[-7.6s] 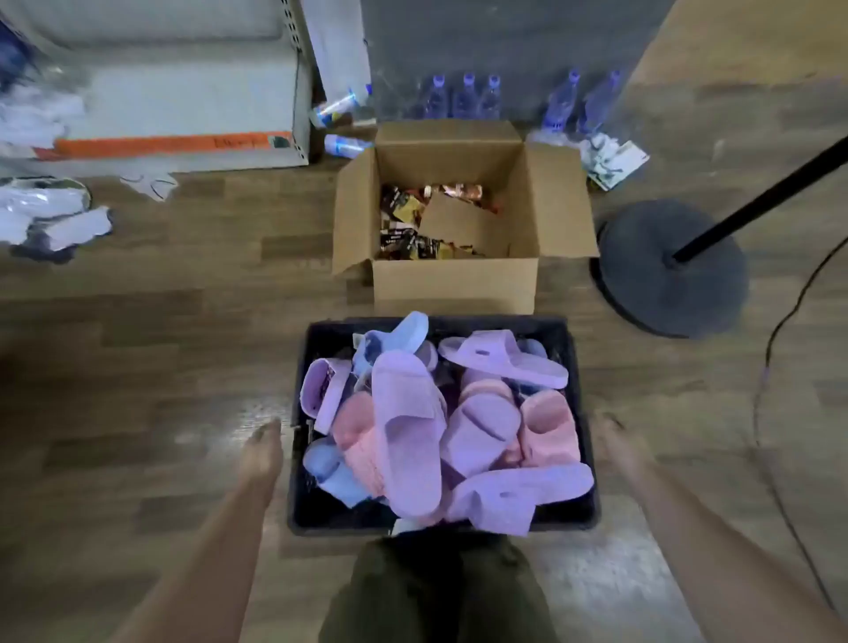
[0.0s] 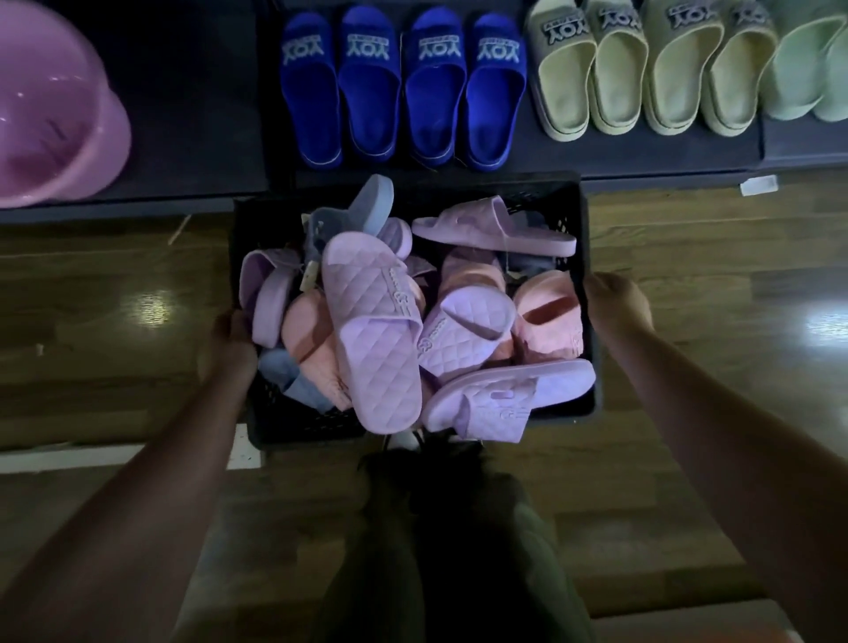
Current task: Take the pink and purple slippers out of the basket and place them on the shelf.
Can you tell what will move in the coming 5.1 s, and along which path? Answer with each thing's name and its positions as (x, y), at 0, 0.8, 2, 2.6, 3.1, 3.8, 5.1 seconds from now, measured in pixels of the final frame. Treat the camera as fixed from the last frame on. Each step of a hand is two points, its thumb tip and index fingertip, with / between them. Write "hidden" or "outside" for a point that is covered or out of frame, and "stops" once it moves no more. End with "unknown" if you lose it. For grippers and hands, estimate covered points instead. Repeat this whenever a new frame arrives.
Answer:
purple quilted slipper: (509, 395) (510, 379) (540, 306) (545, 340) (536, 376) (615, 402) outside
purple quilted slipper: (464, 334) (464, 334) (464, 334) (464, 334) (458, 345) (571, 370) outside
pink quilted slipper: (315, 342) (315, 342) (315, 342) (315, 342) (315, 342) (315, 342) (448, 135)
pink quilted slipper: hidden hidden hidden hidden hidden (437, 397) (818, 155)
left hand: (240, 310)/(247, 321) (303, 382)/(312, 381) (311, 373)/(316, 375) (317, 371)/(326, 368) (319, 369)/(324, 362) (430, 349)/(429, 352) (742, 20)/(662, 52)
right hand: (595, 280)/(581, 297) (553, 371)/(574, 341) (544, 345)/(559, 309) (506, 322)/(497, 299) (506, 346)/(479, 332) (604, 360)/(597, 353) outside

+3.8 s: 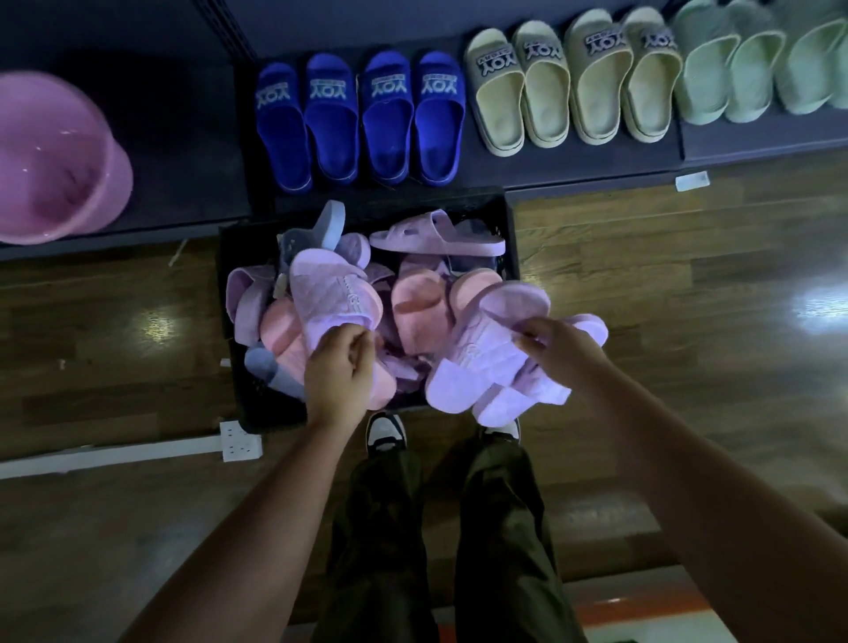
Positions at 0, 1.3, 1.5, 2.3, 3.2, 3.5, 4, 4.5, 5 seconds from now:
purple quilted slipper: (537, 375) (783, 241) outside hidden hidden hidden hidden hidden hidden
purple quilted slipper: (485, 347) (722, 176) hidden hidden hidden hidden hidden hidden hidden
pink quilted slipper: (288, 338) (332, 191) outside hidden hidden hidden hidden hidden hidden
pink quilted slipper: (371, 371) (479, 210) (431, 14) hidden hidden hidden hidden hidden hidden
left hand: (366, 335)/(367, 338) (438, 138)/(421, 146) outside unknown
right hand: (513, 338)/(512, 334) (818, 123)/(790, 140) unknown

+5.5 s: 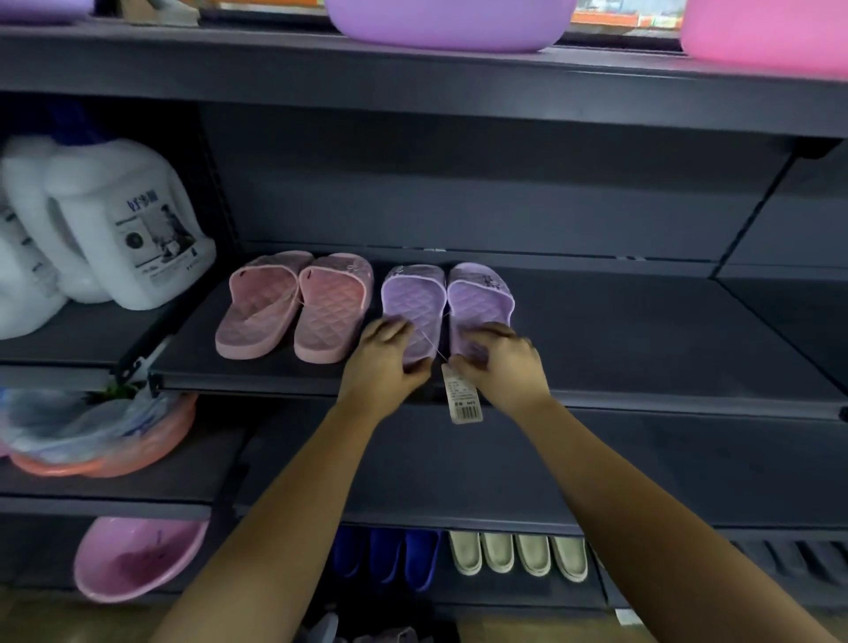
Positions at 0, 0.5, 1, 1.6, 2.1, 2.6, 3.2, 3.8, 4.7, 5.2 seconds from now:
purple quilted slipper: (480, 312) (467, 319) (454, 344) hidden hidden hidden hidden hidden hidden hidden
purple quilted slipper: (412, 313) (403, 315) (388, 336) hidden hidden hidden hidden hidden hidden hidden
left hand: (428, 362)/(409, 325) (410, 363)/(397, 335) (311, 590)/(315, 569) outside outside outside outside outside outside outside
right hand: (451, 361)/(463, 338) (445, 364)/(454, 341) (409, 591)/(410, 570) outside outside/(406, 640) outside outside outside outside outside

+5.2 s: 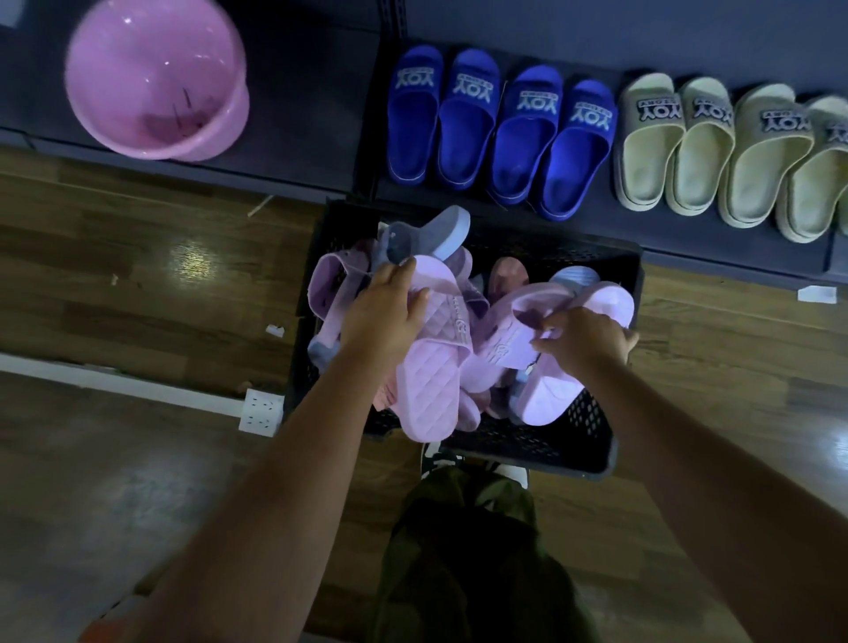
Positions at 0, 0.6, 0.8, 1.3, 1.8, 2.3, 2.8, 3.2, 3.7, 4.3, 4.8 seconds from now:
purple quilted slipper: (572, 354) (575, 342) (579, 347) (588, 365) (589, 360) (589, 359) (591, 369) (606, 378) outside hidden hidden
purple quilted slipper: (510, 338) (514, 331) (516, 332) (520, 345) (519, 340) (520, 340) (523, 342) (536, 348) (833, 302) hidden hidden
purple quilted slipper: (337, 294) (344, 296) (333, 279) (350, 324) (354, 321) (333, 294) (328, 296) (332, 312) (460, 265) hidden hidden
purple quilted slipper: (431, 349) (431, 349) (431, 349) (431, 349) (431, 349) (432, 348) (431, 351) (432, 352) (655, 269) hidden hidden
left hand: (421, 285)/(410, 256) (339, 251)/(346, 259) (336, 261)/(334, 240) (388, 320)/(383, 317) (383, 301)/(374, 299) (424, 289)/(416, 273) (426, 306)/(402, 275) (422, 315)/(393, 265) (647, 185)/(551, 140) unknown
right hand: (537, 334)/(545, 327) (545, 324)/(552, 321) (545, 326)/(555, 322) (552, 339)/(564, 339) (552, 335)/(562, 333) (552, 334)/(562, 334) (555, 341)/(566, 342) (569, 347)/(579, 346) outside unknown

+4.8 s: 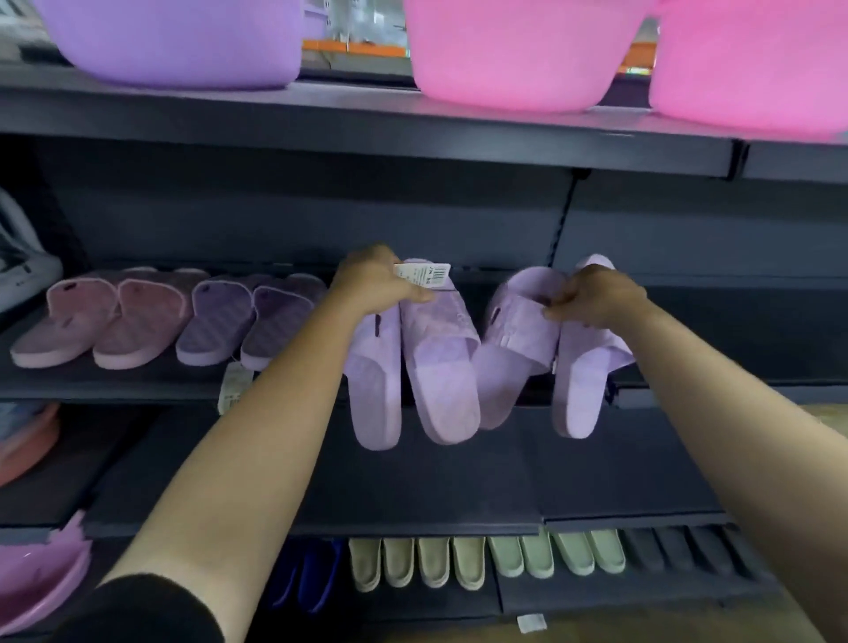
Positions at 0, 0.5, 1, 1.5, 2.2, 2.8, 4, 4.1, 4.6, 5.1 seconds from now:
purple quilted slipper: (587, 351) (567, 338) (567, 320) (567, 320) (567, 320) (567, 320) (552, 332) (547, 329) (537, 324) (539, 345)
purple quilted slipper: (514, 345) (503, 355) (503, 343) (503, 343) (503, 343) (503, 343) (496, 321) (495, 321) (485, 322) (478, 342)
purple quilted slipper: (374, 365) (387, 355) (388, 347) (367, 333) (363, 327) (347, 323) stops
purple quilted slipper: (439, 354) (447, 349) (447, 345) (437, 335) (421, 338) (411, 324) stops
left hand: (435, 298)/(406, 286) (446, 289)/(418, 288) (424, 281)/(397, 272) (398, 294)/(384, 293) (386, 337)/(347, 279) (431, 300)/(421, 283) (508, 327)/(467, 285) (509, 331)/(466, 282) (485, 318)/(463, 289) (407, 444)/(410, 437)
right hand: (536, 312)/(559, 308) (512, 309)/(517, 308) (466, 313)/(454, 303) (442, 295)/(432, 290) (428, 320)/(431, 297) (498, 276)/(487, 264) (561, 310)/(550, 298) (558, 304)/(547, 294) (553, 314)/(546, 296) (477, 430)/(464, 410)

